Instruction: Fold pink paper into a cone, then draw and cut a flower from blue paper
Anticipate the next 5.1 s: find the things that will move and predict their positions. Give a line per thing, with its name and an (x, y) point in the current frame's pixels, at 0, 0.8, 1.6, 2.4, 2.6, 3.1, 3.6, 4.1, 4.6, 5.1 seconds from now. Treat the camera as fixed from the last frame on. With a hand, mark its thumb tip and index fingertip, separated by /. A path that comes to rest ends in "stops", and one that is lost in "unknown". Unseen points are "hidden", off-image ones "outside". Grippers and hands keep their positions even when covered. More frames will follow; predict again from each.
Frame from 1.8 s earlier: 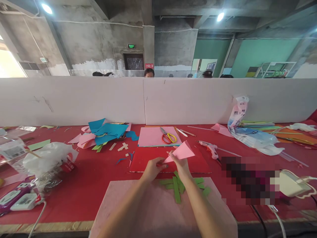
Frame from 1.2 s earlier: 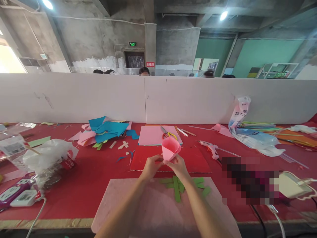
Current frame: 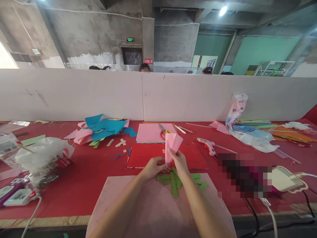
pink paper cone: (172, 145) (167, 145) (177, 146) (180, 146) (180, 146) (171, 146) (167, 143) (167, 144) (169, 148) (171, 151)
left hand: (169, 165)/(169, 164) (166, 158)/(167, 162) (170, 165)/(170, 165) (164, 155)/(166, 165) (168, 160)/(165, 166) (167, 160)/(167, 164) (165, 157)/(166, 162) (167, 158)/(167, 162) (169, 163)/(169, 164) (168, 160)/(168, 166)
right hand: (169, 150)/(167, 148) (168, 151)/(161, 149) (172, 148)/(170, 145) (176, 148)/(175, 143) (176, 147)/(175, 143) (167, 150)/(164, 147) (167, 151)/(164, 149) (167, 151)/(163, 148) (168, 151)/(165, 149) (173, 148)/(170, 148)

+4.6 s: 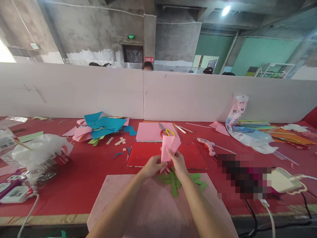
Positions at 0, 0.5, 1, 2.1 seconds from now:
pink paper cone: (169, 147) (171, 151) (169, 152) (157, 150)
left hand: (169, 162)/(169, 164) (169, 160)/(168, 165) (164, 157)/(160, 163) (157, 150)/(156, 149)
right hand: (168, 150)/(166, 148) (174, 148)/(171, 147) (173, 148)/(172, 148) (166, 151)/(165, 155)

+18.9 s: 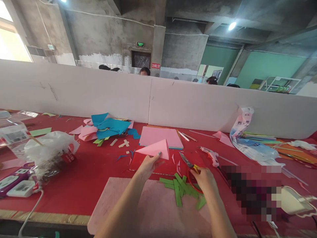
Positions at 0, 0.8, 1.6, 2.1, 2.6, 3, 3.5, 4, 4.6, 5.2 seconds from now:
pink paper cone: (157, 149) (169, 153) (168, 155) (164, 157) (139, 130) (135, 135) stops
scissors with yellow and red handles: (191, 168) (200, 174) stops
thin pink paper trimmings: (176, 164) (176, 164) (176, 164) (176, 164) (176, 164) (176, 164) (176, 164) (181, 166) stops
left hand: (160, 152)/(160, 151) (163, 155)/(166, 153) (154, 150)/(157, 147) (158, 152)/(157, 148) (142, 128)/(138, 126) (137, 136)/(131, 129) (166, 153)/(165, 143) (181, 169)/(182, 164) (180, 165)/(181, 166) (178, 167)/(180, 168)
right hand: (194, 169)/(196, 169) (177, 156)/(176, 155) (177, 156)/(176, 155) (173, 157)/(172, 159) (177, 154)/(175, 156) (179, 153)/(176, 156) (188, 163)/(185, 162) stops

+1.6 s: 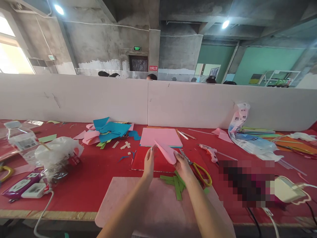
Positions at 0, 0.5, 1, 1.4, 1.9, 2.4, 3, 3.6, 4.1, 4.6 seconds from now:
pink paper cone: (167, 153) (163, 155) (138, 131) (136, 136) stops
thin pink paper trimmings: (174, 159) (174, 159) (174, 159) (174, 159) (174, 159) (180, 163) (181, 162) (181, 162) (182, 158) (182, 155)
left hand: (153, 149)/(156, 146) (157, 150)/(156, 147) (141, 129)/(137, 127) (137, 138)/(131, 131) (165, 151)/(164, 142) (180, 166)/(182, 161) (179, 163)/(180, 164) (178, 164)/(180, 165) stops
right hand: (175, 153)/(174, 153) (171, 155)/(171, 157) (175, 151)/(174, 154) (177, 151)/(175, 154) (187, 160)/(184, 159) (187, 161)/(183, 159) (186, 160)/(183, 158) (186, 160)/(183, 159) (186, 160)/(183, 159) (189, 170)/(186, 162)

